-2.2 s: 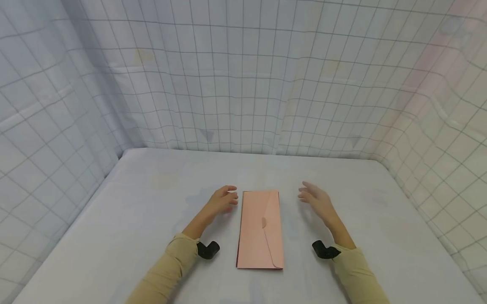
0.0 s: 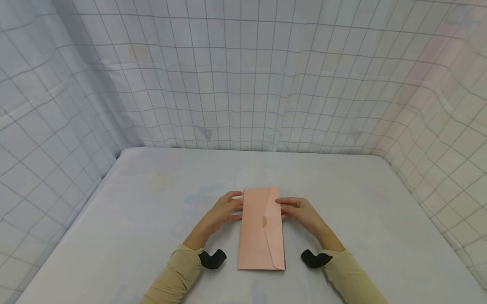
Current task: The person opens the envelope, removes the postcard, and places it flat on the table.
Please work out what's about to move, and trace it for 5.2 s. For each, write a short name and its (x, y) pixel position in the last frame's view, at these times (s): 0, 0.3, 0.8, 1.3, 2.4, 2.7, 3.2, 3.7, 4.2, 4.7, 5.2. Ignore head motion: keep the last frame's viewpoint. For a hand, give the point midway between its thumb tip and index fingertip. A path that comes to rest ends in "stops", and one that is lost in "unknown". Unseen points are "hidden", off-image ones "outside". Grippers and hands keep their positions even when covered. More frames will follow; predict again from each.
pink envelope: (261, 227) (264, 225) (264, 220) (265, 217) (261, 209) (260, 208) (260, 208) (259, 205) stops
left hand: (236, 196) (236, 196) (242, 202) (244, 203) (242, 197) (242, 197) (241, 195) (238, 193) (235, 192) stops
right hand: (271, 204) (272, 201) (273, 197) (273, 197) (263, 203) (263, 201) (265, 200) (266, 198) (269, 194) (274, 188) (279, 185)

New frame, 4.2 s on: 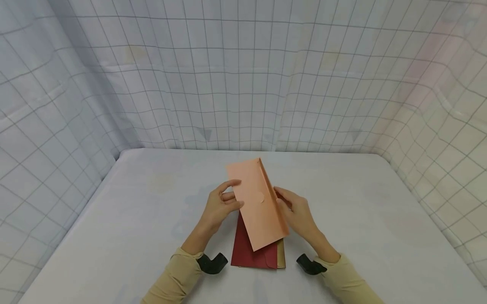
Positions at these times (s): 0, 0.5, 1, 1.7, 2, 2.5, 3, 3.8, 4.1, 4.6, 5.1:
pink envelope: (256, 203) (258, 202) (258, 201) (258, 201) (259, 200) (261, 201) (262, 202) (264, 207) stops
right hand: (268, 194) (273, 188) (278, 184) (280, 187) (278, 187) (279, 187) (276, 191) (271, 194) (270, 194) (271, 195) (272, 190)

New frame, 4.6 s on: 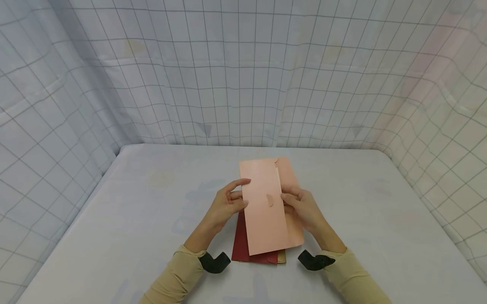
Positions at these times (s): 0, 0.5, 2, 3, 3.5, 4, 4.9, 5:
pink envelope: (265, 204) (265, 205) (263, 203) (257, 200) (250, 196) (247, 195) (230, 192) (227, 191)
white printed postcard: hidden hidden (281, 194) (283, 190) (289, 185) (295, 182) (313, 181) (315, 181)
left hand: (242, 191) (242, 191) (237, 189) (231, 186) (224, 182) (221, 181) (206, 179) (203, 179)
right hand: (270, 191) (272, 186) (280, 183) (290, 179) (296, 177) (303, 175) (323, 177) (325, 177)

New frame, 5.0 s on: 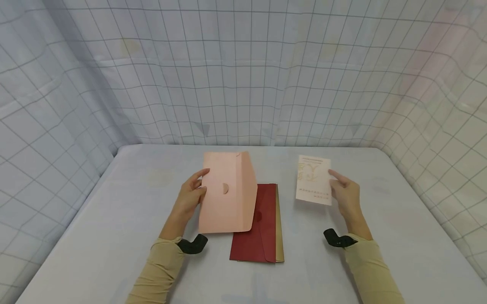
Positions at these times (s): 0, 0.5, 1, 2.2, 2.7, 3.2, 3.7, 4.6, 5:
pink envelope: (224, 191) (214, 188) (205, 187) (193, 193) (192, 196) stops
white printed postcard: (314, 180) (321, 179) (326, 181) (333, 188) (332, 193) stops
left hand: (200, 179) (188, 176) (179, 177) (167, 185) (167, 184) (165, 183) (162, 183) (163, 181) (167, 178)
right hand: (323, 176) (331, 176) (336, 178) (342, 186) (340, 188) (341, 190) (344, 189) (346, 189) (348, 184)

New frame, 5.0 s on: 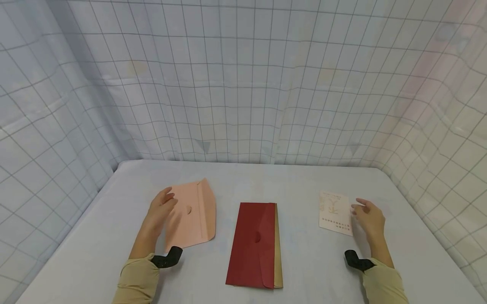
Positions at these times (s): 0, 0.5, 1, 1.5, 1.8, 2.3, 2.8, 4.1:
left hand: (165, 193) (178, 192) (192, 198) (200, 197) (205, 199) (216, 205) (222, 210) (226, 215)
right hand: (349, 203) (346, 199) (338, 199) (329, 198) (324, 198) (316, 200) (308, 200) (293, 205)

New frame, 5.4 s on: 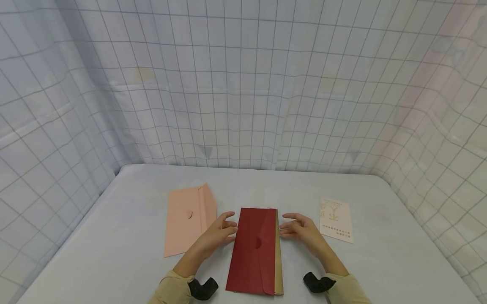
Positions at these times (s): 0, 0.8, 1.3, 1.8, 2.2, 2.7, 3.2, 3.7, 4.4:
dark red envelope: (254, 249) (255, 249) (258, 248) (257, 247) (256, 242) (258, 240) (261, 241) (261, 238) (259, 237)
left hand: (228, 220) (229, 220) (231, 222) (232, 223) (232, 222) (233, 223) (239, 228) (239, 224) (239, 223)
right hand: (277, 220) (273, 224) (271, 225) (270, 226) (270, 222) (271, 219) (270, 218) (264, 221) (258, 225)

